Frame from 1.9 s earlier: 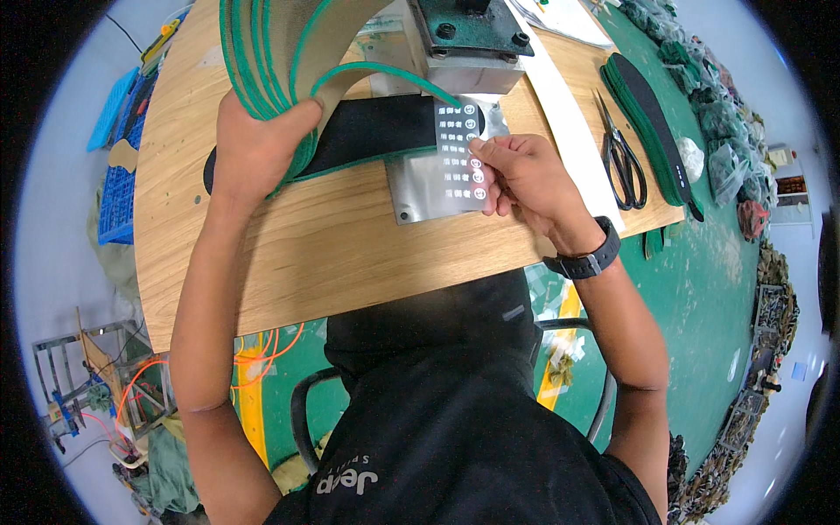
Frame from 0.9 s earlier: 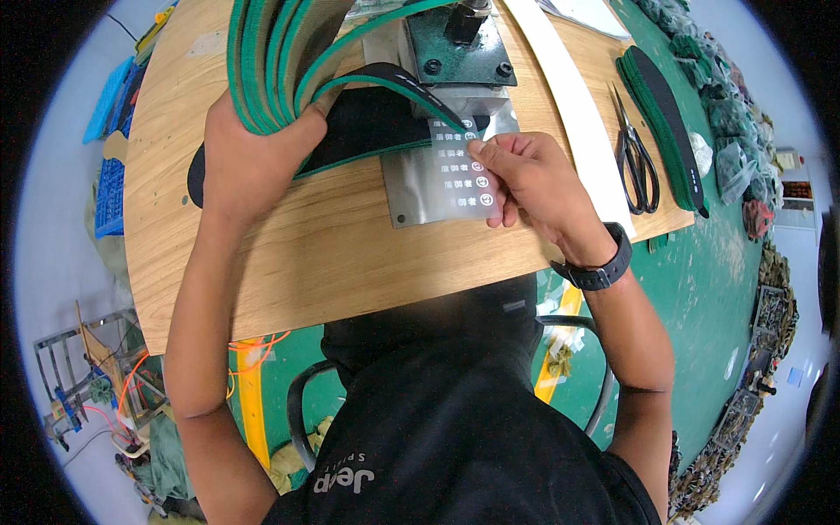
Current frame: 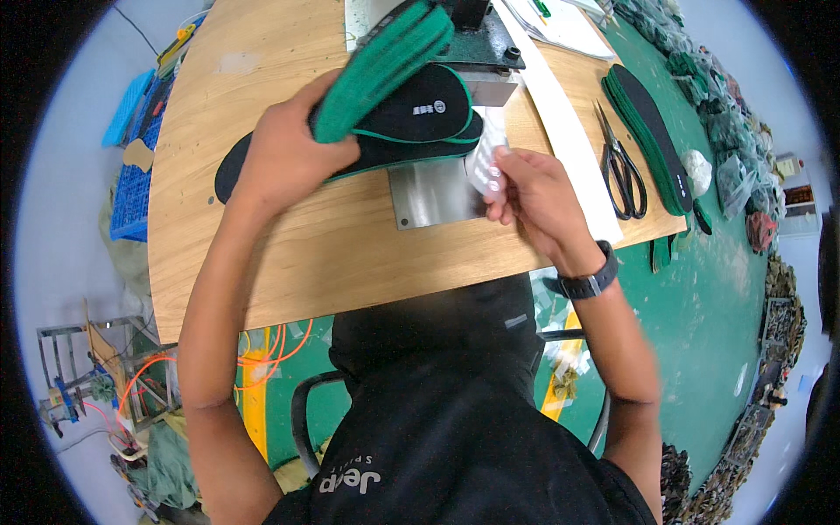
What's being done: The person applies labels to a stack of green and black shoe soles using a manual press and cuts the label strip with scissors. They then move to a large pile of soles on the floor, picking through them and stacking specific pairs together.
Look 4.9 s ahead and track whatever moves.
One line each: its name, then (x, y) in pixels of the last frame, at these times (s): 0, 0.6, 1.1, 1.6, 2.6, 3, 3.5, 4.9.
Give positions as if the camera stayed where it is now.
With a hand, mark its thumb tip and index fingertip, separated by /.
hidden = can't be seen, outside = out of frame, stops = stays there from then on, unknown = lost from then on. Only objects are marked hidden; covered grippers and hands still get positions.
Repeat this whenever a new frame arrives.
stack of green and black insoles: (348, 115) (303, 123) (340, 118) (358, 135) (284, 113) (285, 118) (284, 113) (292, 185)
clear label strip with white logos: (488, 157) (450, 159) (450, 176) (491, 153) (440, 152) (442, 158) (441, 152) (494, 173)
left hand: (351, 138)/(345, 90) (314, 124)/(305, 109) (344, 153)/(323, 90) (349, 167)/(338, 81) (290, 127)/(279, 104) (294, 125)/(281, 102) (296, 123)/(283, 99) (269, 209)/(258, 157)
right hand: (498, 149)/(494, 177) (461, 157)/(467, 191) (462, 159)/(465, 196) (507, 163)/(500, 184) (457, 161)/(465, 188) (455, 161)/(467, 192) (460, 157)/(465, 189) (663, 123)/(669, 139)

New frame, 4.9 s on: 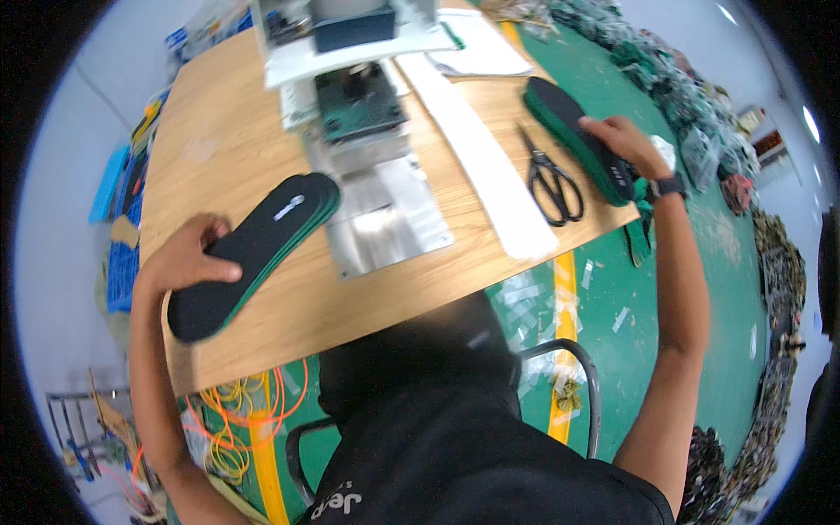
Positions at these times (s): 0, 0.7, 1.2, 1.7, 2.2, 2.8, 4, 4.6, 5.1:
stack of green and black insoles: (255, 253) (216, 226) (199, 276) (234, 348) (207, 239) (207, 270) (379, 509) (526, 316) (560, 260)
stack of green and black insoles: (580, 136) (571, 130) (647, 131) (230, 326) (228, 289) (228, 311) (460, 503) (521, 389) (547, 333)
yellow rubber band: hidden hidden hidden hidden (234, 202) (204, 238) (430, 399) (519, 364) (578, 335)
left hand: (238, 275)/(225, 232) (193, 278)/(176, 214) (152, 320)/(130, 280) (194, 347)/(170, 330) (215, 388)/(135, 305) (224, 346)/(152, 274) (420, 381)/(422, 378) (438, 278)/(427, 278) (518, 378)/(499, 374)
right hand: (584, 122)/(599, 135) (563, 139)/(584, 108) (656, 136)/(632, 115) (230, 370)/(200, 296) (261, 312)/(215, 210) (252, 327)/(187, 250) (510, 491)/(426, 438) (541, 393)/(576, 303) (553, 361)/(608, 282)

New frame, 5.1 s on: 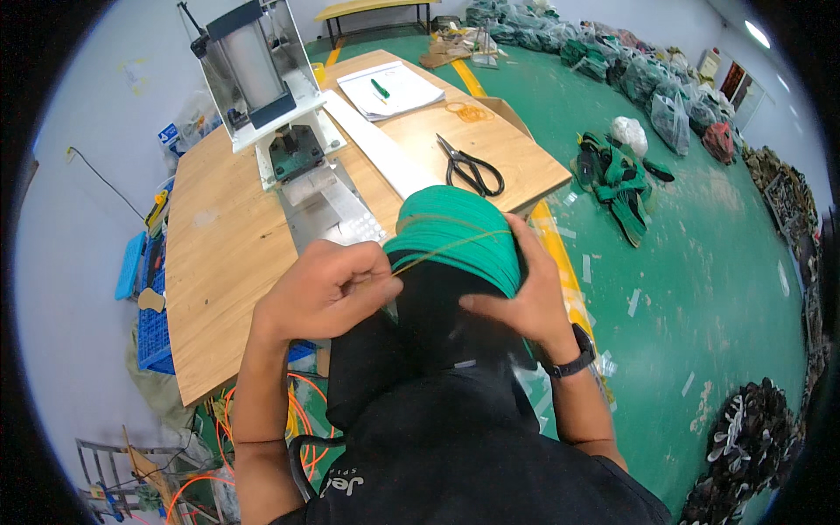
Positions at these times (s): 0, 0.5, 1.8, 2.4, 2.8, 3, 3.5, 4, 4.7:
stack of green and black insoles: (449, 213) (443, 181) (452, 242) (548, 275) (663, 106) (647, 147) hidden hidden hidden
stack of green and black insoles: (453, 273) (483, 247) (505, 281) (575, 299) (688, 119) (660, 153) hidden hidden hidden
yellow rubber band: (444, 247) (461, 293) (484, 315) (528, 319) hidden hidden hidden hidden hidden
black chair with metal armrests: (304, 449) (304, 449) (304, 449) (304, 449) (304, 449) (304, 449) (554, 344) (525, 299) (532, 499)
left hand: (398, 291)/(381, 290) (432, 341)/(419, 295) (455, 311)/(441, 299) (452, 290)/(452, 246) (341, 355)/(349, 337) (309, 404)/(313, 389) (303, 445)/(294, 429) (303, 463)/(293, 453) (135, 188)/(117, 201)
right hand: (467, 297)/(501, 217) (494, 250)/(506, 201) (516, 316)/(499, 281) (595, 302)/(574, 284) (683, 172)/(699, 165) (563, 304)/(572, 282) (549, 334)/(566, 343) (553, 328)/(561, 318) (151, 301)/(155, 297)

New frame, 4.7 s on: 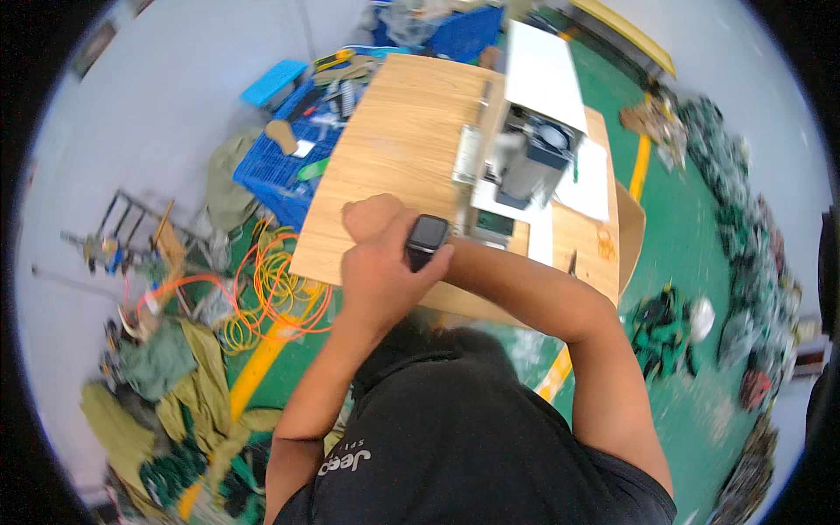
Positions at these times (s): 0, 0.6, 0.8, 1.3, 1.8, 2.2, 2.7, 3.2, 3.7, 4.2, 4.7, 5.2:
black chair with metal armrests: (423, 470) (378, 495) (378, 495) (378, 495) (378, 495) (378, 495) (378, 495) (378, 495) (378, 495) (378, 489) (372, 492) (369, 452)
left hand: (446, 251)/(416, 220) (364, 266)/(321, 233) (362, 299)/(340, 285) (359, 377)/(364, 374) (344, 429)/(346, 427) (374, 465)/(374, 461) (366, 422)/(364, 418) (375, 394)/(371, 391) (343, 412)/(340, 410) (297, 451)/(325, 463) (313, 436)/(334, 445) (307, 396)/(322, 375)
right hand: (359, 231)/(362, 228) (301, 235)/(293, 215) (303, 235)/(282, 227) (314, 265)/(298, 256) (335, 328)/(337, 327) (302, 412)/(303, 408) (265, 399)/(262, 392) (287, 460)/(286, 459) (279, 469)/(276, 464) (306, 519)/(300, 511) outside/(308, 518) (272, 406)/(275, 399)

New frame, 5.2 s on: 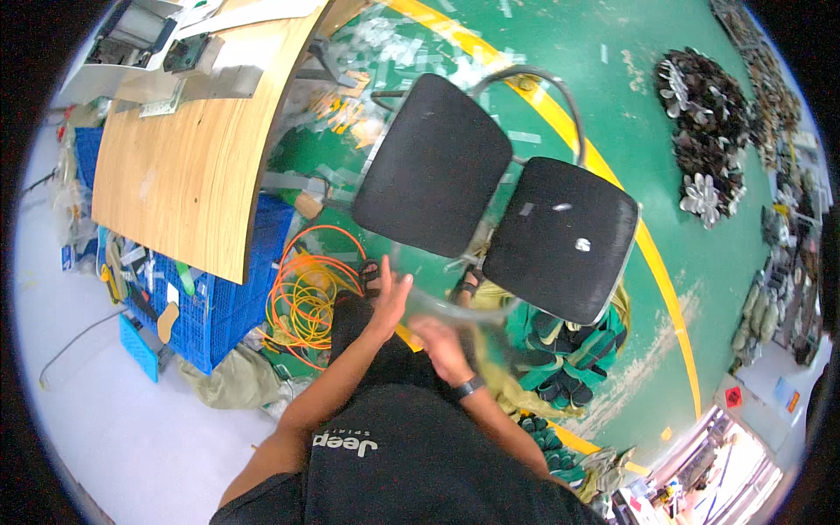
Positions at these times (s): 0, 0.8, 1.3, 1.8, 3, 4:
black chair with metal armrests: (486, 203) (402, 148) (409, 131) (501, 148) (549, 147) (549, 147)
banded bundle of insoles: hidden hidden hidden hidden (536, 374) (515, 356)
banded bundle of insoles: hidden hidden hidden hidden (567, 386) (533, 360)
left hand: (407, 279)/(386, 262) (395, 276)/(380, 250) (336, 253)/(319, 258) (436, 226)/(423, 232) (441, 291)/(441, 296) (496, 357)/(503, 350)
right hand: (421, 327)/(414, 324) (467, 218)/(498, 196) (485, 171)/(484, 161) (612, 191)/(606, 184) (501, 405)/(503, 408) (528, 357)/(539, 373)

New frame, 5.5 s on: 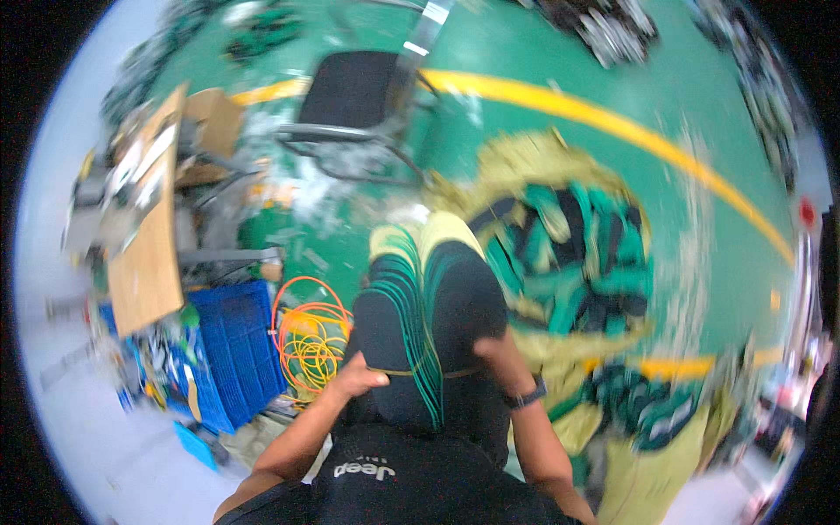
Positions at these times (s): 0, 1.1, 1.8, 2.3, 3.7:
banded bundle of insoles: (394, 335) (165, 363) (136, 303) (133, 297) hidden
banded bundle of insoles: (462, 322) (138, 333) (134, 283) (126, 292) hidden
left hand: (385, 380)/(393, 338) (168, 385)/(175, 370) (125, 291)/(131, 289) (125, 294)/(123, 286) (474, 207)/(467, 200)
right hand: (472, 348)/(477, 298) (140, 324)/(149, 306) (137, 285)/(148, 262) (132, 308)/(140, 285) (460, 314)/(491, 311)

